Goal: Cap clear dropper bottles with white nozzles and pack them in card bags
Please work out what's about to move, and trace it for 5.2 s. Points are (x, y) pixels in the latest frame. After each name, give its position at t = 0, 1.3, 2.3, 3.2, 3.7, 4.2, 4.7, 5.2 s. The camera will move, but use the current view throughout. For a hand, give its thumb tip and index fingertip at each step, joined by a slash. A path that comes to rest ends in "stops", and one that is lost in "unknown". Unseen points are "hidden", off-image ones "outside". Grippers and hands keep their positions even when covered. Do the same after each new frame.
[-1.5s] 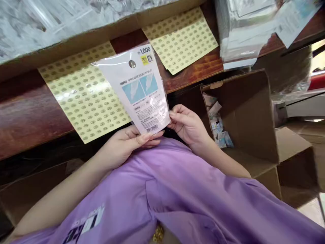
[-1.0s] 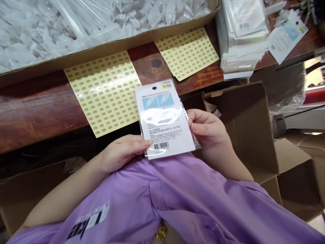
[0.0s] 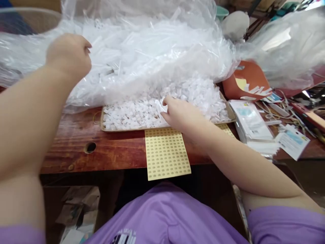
clear dropper bottle: hidden (136, 151) (135, 150) (140, 149) (135, 145) stops
white nozzle: hidden hidden hidden (139, 136) (133, 132) (132, 132) (132, 131) (130, 130)
right hand: (168, 112)/(166, 108) (136, 142)/(135, 136) (130, 126)/(129, 127) (136, 131)/(139, 135) (138, 114)/(135, 119) (142, 113)/(137, 119) (144, 113)/(139, 118) (140, 110)/(137, 107)

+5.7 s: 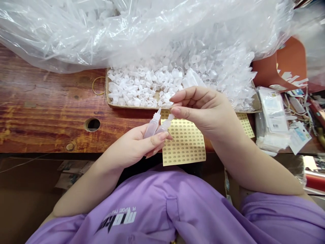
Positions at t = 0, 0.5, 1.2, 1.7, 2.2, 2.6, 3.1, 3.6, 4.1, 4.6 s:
clear dropper bottle: (151, 129) (151, 133) (151, 126) (154, 130) (160, 141) (160, 141) (157, 137) (152, 125) (150, 127) (151, 134)
clear dropper bottle: (161, 129) (162, 132) (160, 130) (164, 137) (170, 153) (170, 152) (168, 147) (162, 132) (162, 131) (166, 137)
white nozzle: (158, 113) (159, 115) (158, 111) (162, 114) (171, 131) (170, 129) (168, 126) (159, 109) (156, 112) (159, 116)
white nozzle: (171, 117) (170, 121) (168, 120) (173, 130) (183, 150) (184, 150) (181, 142) (170, 123) (171, 119) (177, 129)
clear pointed cap: hidden hidden hidden (209, 58) (173, 129) (170, 134) (168, 126) (158, 111) (155, 113) (158, 118)
left hand: (170, 134)/(158, 146) (171, 137)/(159, 145) (169, 128)/(171, 138) (174, 134)/(161, 148) (181, 151)/(161, 168) (181, 149)/(159, 165) (178, 144)/(157, 159) (171, 129)/(159, 147) (169, 134)/(167, 138) (172, 142)/(168, 152)
right hand: (168, 112)/(168, 103) (167, 118)/(169, 109) (203, 81)/(199, 79) (202, 72)/(205, 65) (175, 131)/(166, 134) (167, 132)/(168, 135) (168, 132)/(165, 133) (188, 64)/(182, 63) (190, 64)/(195, 56) (203, 78)/(201, 69)

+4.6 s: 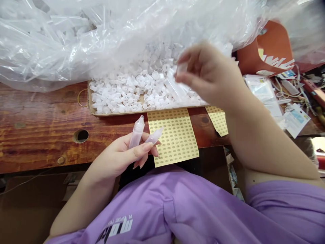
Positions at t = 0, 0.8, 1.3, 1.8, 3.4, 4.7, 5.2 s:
clear dropper bottle: (135, 140) (190, 171) (202, 171) (210, 175) (281, 145) (235, 148) (219, 160)
clear dropper bottle: (150, 141) (201, 181) (212, 173) (220, 179) (286, 154) (247, 155) (231, 165)
white nozzle: (141, 121) (202, 159) (214, 161) (223, 168) (293, 135) hidden (219, 139)
white nozzle: (160, 131) (212, 181) (225, 172) (232, 178) (303, 145) hidden (237, 146)
clear pointed cap: (140, 123) (201, 161) (213, 162) (222, 168) (292, 135) (239, 139) (219, 142)
clear pointed cap: (181, 69) (214, 181) (224, 172) (230, 178) (301, 146) (254, 152) (236, 148)
card bag with printed insert: (264, 95) (264, 95) (264, 95) (264, 95) (264, 95) (187, 138) (189, 149)
white adhesive backing strip: hidden hidden hidden hidden hidden (213, 191) (201, 201)
left hand: (155, 145)/(155, 155) (213, 185)/(202, 202) (218, 181)/(206, 187) (227, 184)/(212, 189) outside/(295, 117) (203, 182)/(208, 163) (203, 194)/(202, 174)
right hand: (177, 79)/(175, 70) (224, 190)/(219, 185) (238, 184)/(219, 169) (237, 186)/(223, 177) (282, 156)/(250, 156) (227, 163)/(221, 159) (209, 182)/(192, 171)

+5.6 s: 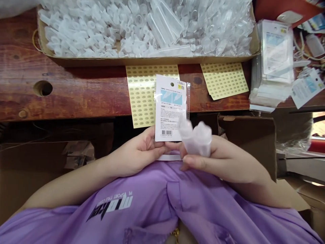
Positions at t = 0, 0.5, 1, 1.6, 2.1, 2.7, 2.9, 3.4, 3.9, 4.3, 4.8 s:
clear dropper bottle: (190, 142) (194, 148) (193, 170) (174, 139) (175, 133) hidden hidden hidden hidden hidden hidden
clear dropper bottle: (203, 145) (207, 152) (210, 178) (182, 138) (183, 133) hidden hidden hidden hidden hidden hidden
clear pointed cap: (186, 127) (194, 140) (191, 167) hidden hidden hidden hidden hidden hidden hidden hidden
clear pointed cap: (202, 131) (213, 147) (214, 180) hidden hidden hidden hidden hidden hidden hidden hidden
card bag with printed insert: (171, 110) (186, 99) (172, 71) (156, 69) (154, 80) (160, 90) (166, 98) (170, 96) (174, 102) (173, 102) (169, 96)
white adhesive backing strip: (170, 157) (164, 154) (176, 137) (167, 142) (175, 141) (181, 148) (190, 153) (189, 149) (191, 149) (193, 149) (195, 147)
left hand: (176, 150)/(179, 132) (173, 126)/(184, 124) (176, 106)/(187, 102) (159, 96)/(180, 97) (168, 103)/(174, 98) (174, 110)/(183, 99) (184, 118)/(195, 107) (194, 123)/(197, 104) (204, 122)/(200, 103) (201, 116)/(190, 96) (193, 106)/(184, 85)
right hand: (182, 164)/(173, 160) (183, 166)/(181, 164) (185, 178)/(180, 173) (175, 158)/(167, 157) (182, 161)/(179, 116) (186, 135)/(193, 115) (196, 119)/(199, 119) (192, 117)/(193, 100) (206, 126)/(199, 116) (205, 125)/(191, 113) (210, 119)/(197, 103)

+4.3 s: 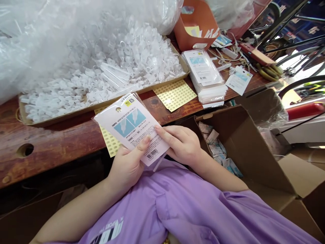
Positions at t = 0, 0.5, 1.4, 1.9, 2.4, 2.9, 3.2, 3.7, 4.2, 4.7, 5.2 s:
card bag with printed insert: (136, 129) (133, 126) (141, 130) (151, 129) (148, 128) (149, 127) (150, 126) (147, 125) (147, 125) (141, 124) (139, 125)
white adhesive backing strip: (159, 163) (161, 160) (157, 161) (167, 164) (163, 166) (163, 165) (164, 164) (160, 164) (181, 124) (200, 90) (200, 26)
left hand: (152, 136)/(147, 120) (148, 129)/(141, 114) (158, 147)/(161, 133) (158, 149)/(159, 140) (155, 151)/(160, 145) (154, 153)/(158, 149) (154, 151)/(158, 149) (156, 153)/(159, 147) (155, 150)/(160, 144) (148, 149)/(151, 144) (148, 149)/(149, 144)
right hand: (163, 140)/(151, 133) (164, 134)/(152, 125) (165, 139)/(156, 124) (171, 145)/(159, 129) (163, 151)/(156, 130) (169, 151)/(161, 136) (172, 149)/(163, 136) (164, 165)/(161, 164) (160, 168)/(161, 168) (209, 88)/(216, 86) (212, 15)/(206, 29)

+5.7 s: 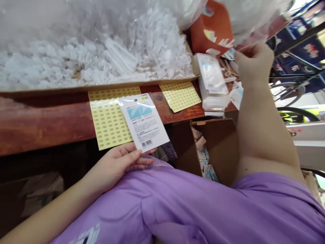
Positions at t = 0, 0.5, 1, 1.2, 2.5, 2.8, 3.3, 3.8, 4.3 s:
left hand: (148, 151)/(151, 147) (148, 155)/(153, 145) (145, 158)/(152, 158) (146, 158)/(151, 158) (151, 155)/(150, 158) (153, 155)/(151, 156) (152, 153)/(156, 148) (160, 153)/(160, 146) (155, 156)/(157, 150)
right hand: (234, 54)/(234, 58) (154, 170)/(150, 166) (143, 148)/(146, 151) (144, 146)/(148, 150) (141, 141)/(147, 143) (140, 142)/(146, 143) (170, 159)/(171, 149) (168, 153)/(168, 152) (167, 144)/(169, 146)

